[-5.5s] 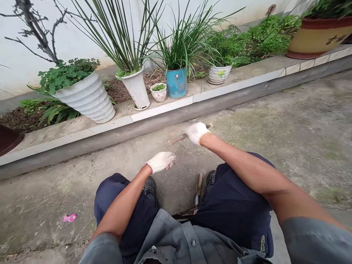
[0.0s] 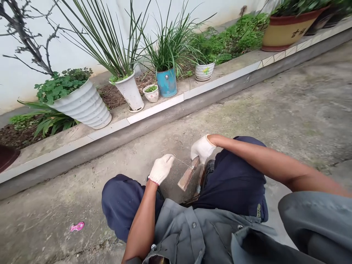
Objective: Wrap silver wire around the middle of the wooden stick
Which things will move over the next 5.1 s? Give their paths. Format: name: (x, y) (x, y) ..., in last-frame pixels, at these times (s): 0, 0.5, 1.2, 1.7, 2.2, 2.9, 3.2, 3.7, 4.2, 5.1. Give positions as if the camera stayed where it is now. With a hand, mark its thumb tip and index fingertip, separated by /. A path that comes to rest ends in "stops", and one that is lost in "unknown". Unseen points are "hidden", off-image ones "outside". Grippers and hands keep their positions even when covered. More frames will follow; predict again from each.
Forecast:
wooden stick with wire band: (191, 169) (163, 132) (157, 127) (170, 127) (163, 129) (173, 141) (164, 134) (176, 135) (166, 130) (167, 135)
thin silver wire: (183, 162) (166, 144) (158, 129) (166, 130) (162, 132) (167, 139) (164, 135) (172, 136) (166, 133) (167, 137)
wooden spool stick with wire: (200, 180) (199, 185) (196, 175) (190, 173) (187, 169) (188, 172) (189, 171) (192, 168) stops
left hand: (172, 158)/(175, 162) (170, 156)/(173, 161) (164, 133)/(164, 139) (166, 137)/(166, 142) (164, 131)/(165, 140) (161, 138)/(162, 143) (166, 136)/(167, 144) (173, 143)/(173, 149) (169, 138)/(170, 146) (166, 140)/(166, 147)
right hand: (204, 164)/(201, 163) (174, 134)/(171, 132) (168, 130)/(168, 129) (175, 127)/(174, 127) (164, 135)/(172, 133) (181, 137)/(179, 138) (168, 137)/(171, 136) (182, 132)/(181, 132) (170, 135)/(173, 134) (173, 139)/(174, 138)

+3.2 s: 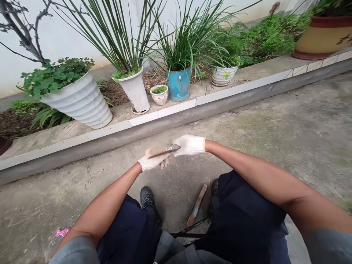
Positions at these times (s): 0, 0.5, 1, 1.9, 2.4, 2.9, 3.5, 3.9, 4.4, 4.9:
wooden stick with wire band: (171, 149) (183, 149) (173, 144) (174, 151) (187, 150) (173, 142) (184, 159) (172, 132) (184, 157) (172, 135)
thin silver wire: (170, 150) (180, 154) (173, 148) (173, 153) (183, 156) (172, 149) (176, 156) (173, 146) (176, 158) (172, 147)
wooden spool stick with wire: (197, 205) (202, 204) (201, 204) (198, 200) (203, 200) (201, 199) (205, 201) (203, 200) stops
left hand: (172, 153)/(172, 161) (180, 164)/(180, 170) (176, 157)/(176, 166) (172, 157)/(170, 164) (178, 166)/(176, 173) (178, 161)/(177, 168) (170, 155)/(170, 161) (182, 164)/(181, 173) (168, 156)/(167, 163) (179, 165)/(179, 172)
right hand: (174, 155)/(178, 152) (192, 148)/(190, 147) (178, 152)/(181, 150) (180, 158)/(182, 155) (196, 149)/(193, 147) (178, 149)/(180, 147) (195, 155)/(192, 155) (179, 138)/(180, 137) (193, 153)/(192, 154) (178, 139)/(179, 138)

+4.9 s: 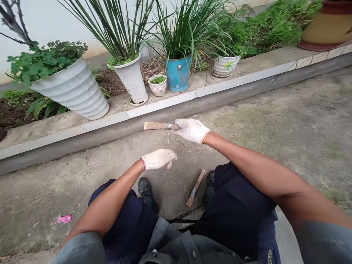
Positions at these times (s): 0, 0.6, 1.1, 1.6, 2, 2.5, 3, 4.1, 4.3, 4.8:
wooden stick with wire band: (169, 126) (178, 154) (173, 124) (178, 153) (171, 124) (179, 155) (172, 127) (173, 129) (183, 146) (171, 132)
thin silver wire: (169, 139) (170, 149) (174, 140) (169, 148) (172, 140) (171, 151) (175, 144) (176, 145) (180, 151) (170, 141)
left hand: (176, 156)/(176, 163) (162, 145)/(161, 152) (183, 162)/(185, 167) (161, 143)/(162, 149) (178, 159)/(179, 166) (164, 147)/(163, 154) (182, 165)/(181, 173) (180, 164)/(179, 172) (174, 159)/(174, 167) (172, 154)/(172, 162)
right hand: (175, 130)/(176, 130) (189, 150)/(187, 152) (185, 125)/(182, 125) (189, 150)/(186, 152) (179, 129)/(180, 128) (191, 150)/(188, 152) (184, 129)/(182, 129) (185, 132)/(184, 131) (192, 142)/(191, 142) (177, 139)/(178, 137)

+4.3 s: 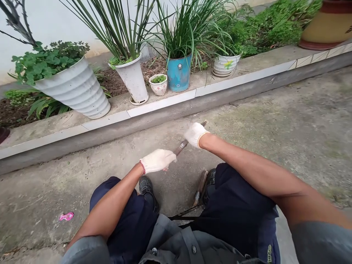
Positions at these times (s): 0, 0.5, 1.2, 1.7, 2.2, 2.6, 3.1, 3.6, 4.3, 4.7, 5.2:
wooden stick with wire band: (183, 144) (172, 130) (178, 153) (174, 119) (181, 157) (171, 130) (181, 152) (172, 122) (174, 147) (178, 129) (176, 149)
thin silver wire: (180, 149) (171, 139) (170, 150) (172, 136) (173, 152) (170, 139) (174, 150) (171, 137) (172, 147) (178, 143) (173, 147)
left hand: (175, 156)/(174, 164) (172, 152)/(173, 160) (162, 147)/(161, 154) (177, 153)/(177, 162) (167, 147)/(164, 156) (174, 149)/(174, 159) (166, 148)/(166, 154) (175, 150)/(175, 159) (168, 147)/(167, 153) (177, 157)/(177, 165) (169, 147)/(169, 153)
right hand: (193, 140)/(192, 141) (178, 137)/(178, 135) (189, 149)/(187, 150) (180, 127)/(182, 126) (195, 152)/(191, 154) (178, 139)/(181, 137) (193, 147)/(190, 147) (178, 130)/(180, 129) (183, 151)/(184, 150) (192, 134)/(189, 131) (187, 150)/(186, 149)

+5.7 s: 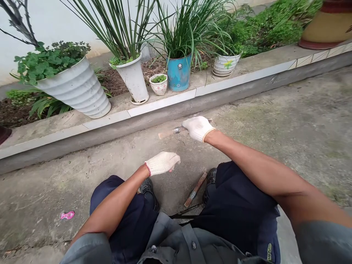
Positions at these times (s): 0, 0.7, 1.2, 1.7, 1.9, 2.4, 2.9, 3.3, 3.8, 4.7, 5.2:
wooden stick with wire band: (177, 131) (175, 124) (181, 149) (173, 124) (176, 128) (175, 151) (180, 134) (179, 159) (180, 132) (177, 124) (179, 157)
thin silver wire: (177, 144) (172, 135) (175, 147) (170, 136) (176, 141) (171, 148) (179, 145) (173, 152) (179, 144) (178, 140) (173, 151)
wooden spool stick with wire: (195, 189) (198, 191) (199, 192) (200, 191) (199, 192) (198, 191) (199, 191) (201, 192) (200, 190) stops
left hand: (179, 158)/(179, 166) (174, 146)/(176, 155) (168, 146)/(166, 152) (174, 148)/(174, 156) (179, 158)/(174, 168) (166, 148)/(166, 152) (180, 157)/(177, 166) (167, 146)/(168, 152) (180, 157)/(179, 164) (182, 158)/(183, 166) (168, 146)/(168, 153)
right hand: (190, 132)/(188, 132) (180, 134)/(183, 131) (194, 145)/(190, 146) (179, 132)/(182, 131) (190, 130)/(187, 129) (185, 152)/(185, 151) (193, 135)/(190, 134) (192, 157)/(190, 157) (192, 136)/(190, 133) (190, 129)/(188, 128) (192, 154)/(190, 155)

